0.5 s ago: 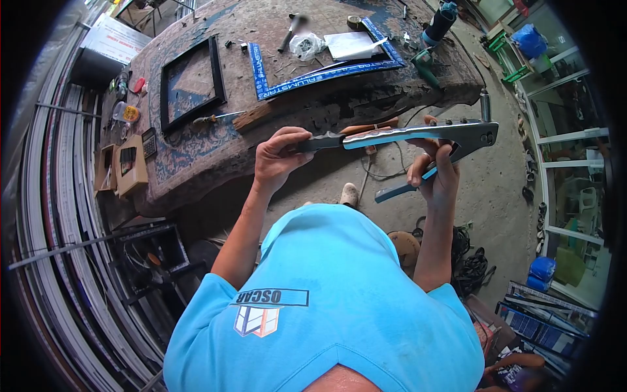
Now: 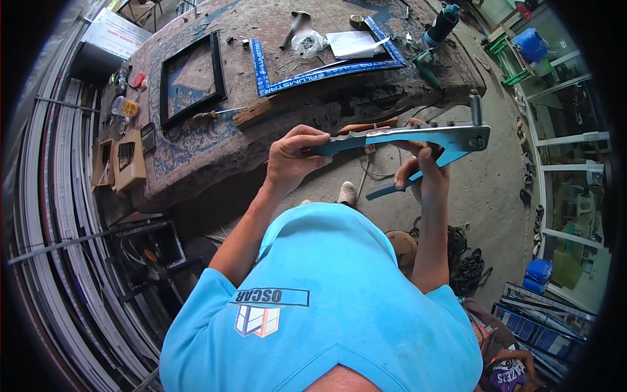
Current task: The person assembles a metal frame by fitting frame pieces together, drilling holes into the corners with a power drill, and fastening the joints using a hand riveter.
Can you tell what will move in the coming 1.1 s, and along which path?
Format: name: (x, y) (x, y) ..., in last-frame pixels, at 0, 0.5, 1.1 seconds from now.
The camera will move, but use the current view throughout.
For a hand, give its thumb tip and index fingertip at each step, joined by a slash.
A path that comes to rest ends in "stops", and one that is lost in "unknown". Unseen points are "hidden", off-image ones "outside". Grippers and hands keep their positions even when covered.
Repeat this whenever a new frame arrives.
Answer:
metal hand riveter: (416, 137) (409, 133) (391, 119)
left hand: (326, 161)/(329, 139) (331, 148)/(347, 124) (325, 132)/(352, 125)
right hand: (431, 147)/(415, 119) (465, 131)/(428, 118) (413, 103)/(401, 128)

